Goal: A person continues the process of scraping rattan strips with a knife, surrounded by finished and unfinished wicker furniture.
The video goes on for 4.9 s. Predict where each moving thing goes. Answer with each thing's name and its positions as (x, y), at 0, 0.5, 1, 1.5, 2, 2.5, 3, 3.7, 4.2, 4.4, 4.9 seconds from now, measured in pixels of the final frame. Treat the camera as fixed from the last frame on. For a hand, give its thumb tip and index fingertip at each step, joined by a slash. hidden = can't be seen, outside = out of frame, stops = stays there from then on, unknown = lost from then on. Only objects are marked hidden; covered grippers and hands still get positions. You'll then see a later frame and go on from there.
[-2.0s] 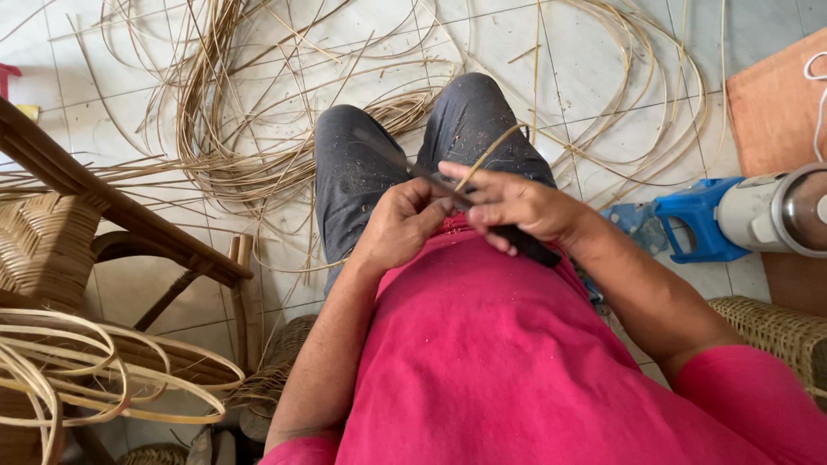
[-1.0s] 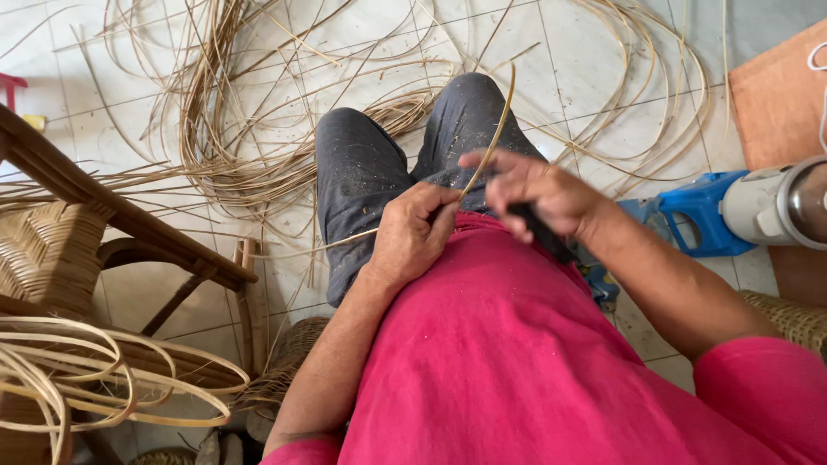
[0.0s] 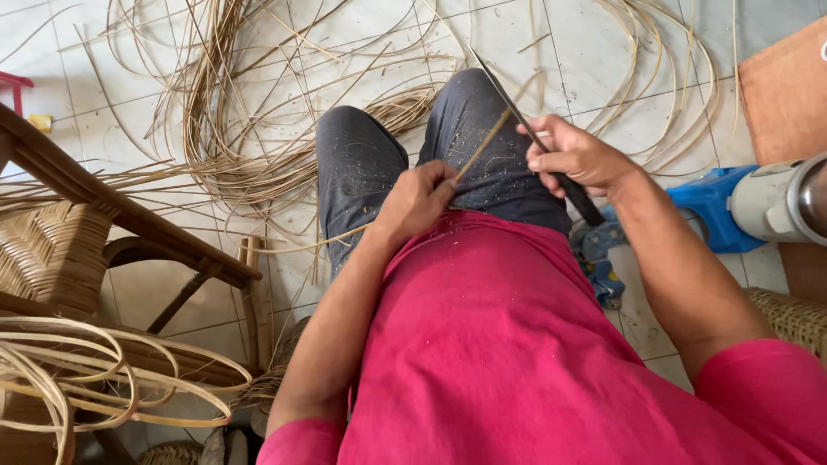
black-handled knife: (532, 136) (510, 162) (531, 156) (519, 148) (515, 198) (446, 199) (445, 204) (439, 197) (436, 191) (447, 178) (496, 145)
long rattan strip: (463, 172) (458, 147) (460, 154) (456, 156) (444, 161) (443, 191) (450, 191) (453, 187) (453, 181) (447, 191) (438, 189)
left hand: (454, 183)/(460, 180) (448, 161)/(449, 163) (449, 166)/(451, 171) (446, 166)/(448, 173) (433, 176)/(444, 177) (435, 229)/(446, 212) (441, 212)/(455, 204) (454, 202)/(466, 219) (446, 203)/(447, 209) (439, 203)/(448, 194) (426, 215)/(437, 197)
right hand: (532, 165)/(522, 131) (523, 171)/(498, 143) (534, 157)/(515, 143) (524, 149)/(502, 136) (508, 188)/(484, 166) (461, 217)/(437, 175) (455, 221)/(432, 181) (451, 216)/(431, 181) (449, 212)/(430, 186) (458, 198)/(443, 167) (480, 182)/(487, 172)

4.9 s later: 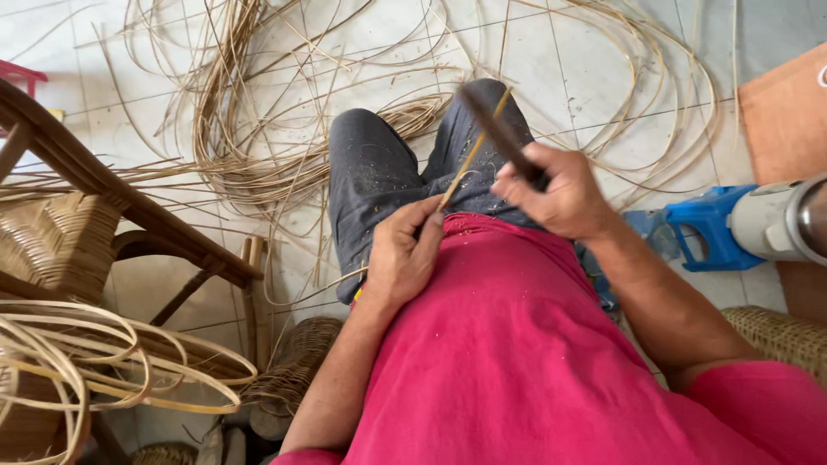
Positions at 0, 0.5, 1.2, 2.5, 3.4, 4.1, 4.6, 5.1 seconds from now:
black-handled knife: (510, 149) (549, 89) (511, 190) (640, 92) (635, 118) (627, 113) (619, 116) (630, 117)
long rattan strip: (452, 189) (452, 198) (474, 200) (486, 192) (498, 168) (497, 191) (499, 196) (502, 182)
left hand: (439, 214)/(450, 197) (439, 222)/(453, 201) (460, 225)/(481, 192) (448, 253)/(441, 186) (440, 189)/(436, 194) (446, 218)/(431, 175) (480, 194)/(473, 194) (481, 181)/(469, 185)
right hand: (493, 184)/(500, 175) (539, 98)/(552, 116) (506, 187)/(472, 149) (658, 78)/(624, 49) (653, 79)/(637, 84) (636, 86)/(623, 98) (624, 95)/(612, 102) (641, 84)/(629, 95)

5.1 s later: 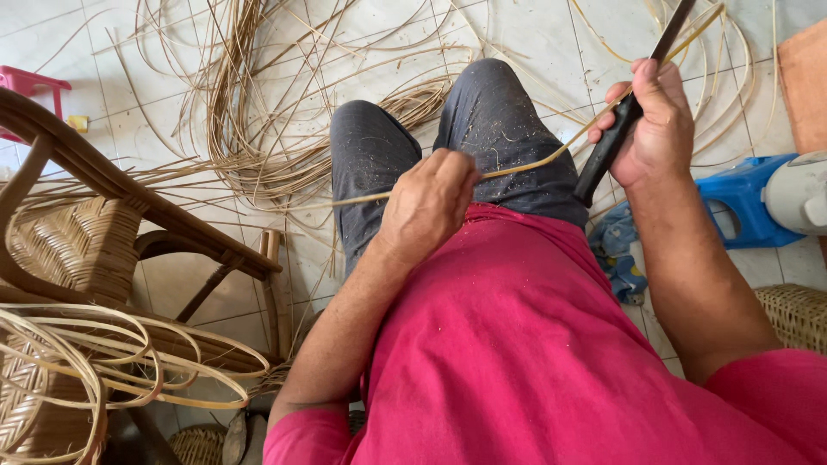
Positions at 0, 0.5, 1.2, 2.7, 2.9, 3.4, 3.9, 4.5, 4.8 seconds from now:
black-handled knife: (637, 96) (619, 96) (603, 103) (559, 173) (636, 82) (564, 94) (536, 192) (509, 193) (572, 84)
long rattan strip: (501, 172) (501, 181) (501, 204) (492, 165) (496, 168) (512, 165) (494, 180) (489, 195) (492, 173)
left hand: (477, 173)/(466, 177) (471, 182)/(473, 187) (370, 145)/(356, 114) (457, 195)/(469, 179) (428, 224)/(439, 209) (489, 194)/(515, 188) (481, 209)/(485, 195) (475, 218)/(483, 207) (435, 235)/(441, 228)
right hand: (647, 59)/(636, 72) (612, 86)/(607, 97) (602, 87)/(592, 94) (548, 163)/(522, 109) (636, 79)/(615, 31) (562, 138)/(554, 85) (526, 194)/(496, 154) (521, 205)/(478, 162) (585, 116)/(553, 62)

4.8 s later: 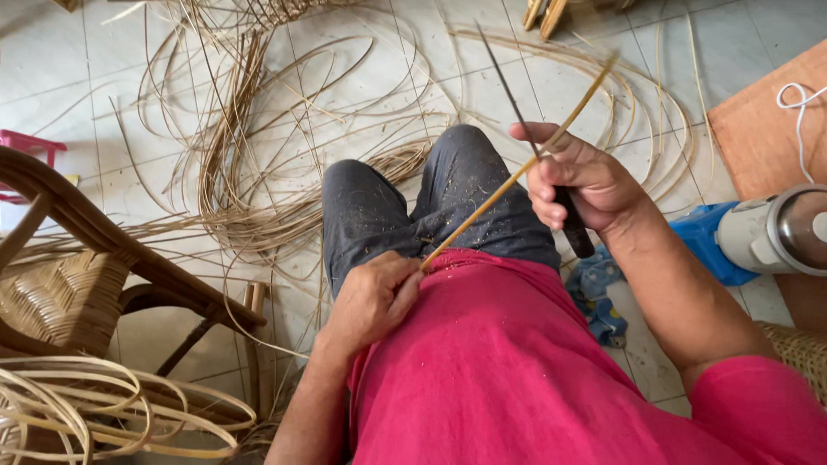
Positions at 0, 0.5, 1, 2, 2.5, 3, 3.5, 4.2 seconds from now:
black-handled knife: (532, 145) (539, 147) (514, 234) (495, 183) (463, 224) (452, 230) (446, 228) (473, 241)
long rattan strip: (470, 220) (494, 211) (476, 222) (465, 222) (468, 212) (462, 216) stops
left hand: (422, 277)/(427, 271) (478, 238)/(490, 234) (459, 245)/(467, 230) (432, 266)/(448, 253) (465, 228)/(464, 246) (471, 232)/(483, 245) (458, 234)/(459, 243) (449, 233)/(464, 235)
right hand: (546, 170)/(515, 128) (547, 176)/(520, 128) (505, 229)/(470, 186) (508, 205)/(486, 171) (475, 241)/(451, 202) (463, 246)/(439, 202) (457, 246)/(436, 203) (472, 242)/(439, 202)

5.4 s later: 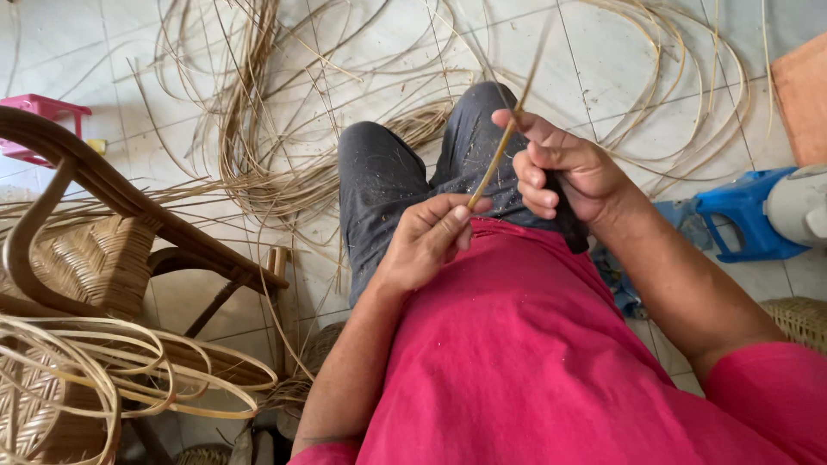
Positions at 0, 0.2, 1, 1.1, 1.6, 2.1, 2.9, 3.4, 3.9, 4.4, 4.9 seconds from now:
black-handled knife: (532, 155) (532, 166) (468, 196) (473, 195) (537, 150) (506, 217) (550, 162) (548, 102) (529, 124) (508, 140) (543, 143)
long rattan strip: (481, 189) (480, 193) (485, 189) (486, 185) (485, 193) (482, 197) (481, 197) (475, 202) (496, 166) (480, 203) (516, 215)
left hand: (465, 207)/(485, 205) (465, 213)/(485, 192) (490, 208)/(491, 204) (484, 210)/(486, 203) (463, 212)/(481, 211) (464, 215)/(481, 216) (457, 223)/(474, 225) (445, 237)/(458, 238) (481, 182)/(477, 185) (304, 94)/(309, 107) (302, 101)/(307, 115)
right hand: (532, 150)/(498, 111) (523, 165)/(488, 124) (484, 219)/(460, 179) (486, 215)/(464, 177) (544, 158)/(500, 122) (507, 216)/(467, 177) (538, 144)/(503, 124) (517, 118)/(532, 104) (498, 148)/(513, 140) (485, 172)/(495, 163) (537, 164)/(530, 157)

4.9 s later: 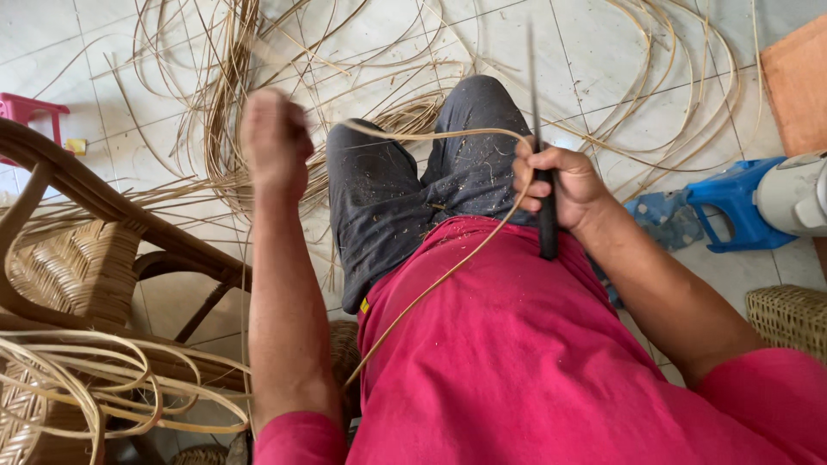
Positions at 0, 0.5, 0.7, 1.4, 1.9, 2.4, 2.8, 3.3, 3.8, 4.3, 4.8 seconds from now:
black-handled knife: (538, 139) (627, 147) (597, 135) (516, 221) (527, 177) (521, 152) (533, 131) (497, 207) (524, 161) (538, 115) (511, 183)
long rattan strip: (510, 213) (540, 232) (511, 219) (483, 189) (466, 199) (465, 196) (472, 188) (466, 191) (469, 192) (455, 207) (450, 205)
left hand: (289, 98)/(295, 113) (274, 123)/(249, 98) (357, 110)/(334, 77) (479, 210)/(495, 199) (432, 245)/(446, 237) (444, 233)/(454, 223) (451, 216)/(465, 217) (454, 216)/(469, 221) (456, 218)/(466, 221) (427, 259)/(441, 255) (439, 228)/(453, 230)
right hand: (532, 161)/(525, 155) (615, 161)/(609, 153) (574, 150)/(576, 144) (504, 207)/(472, 179) (519, 166)/(483, 133) (517, 146)/(484, 119) (532, 135)/(510, 97) (490, 209)/(455, 173) (515, 158)/(488, 123) (545, 119)/(514, 86) (500, 177)/(466, 139)

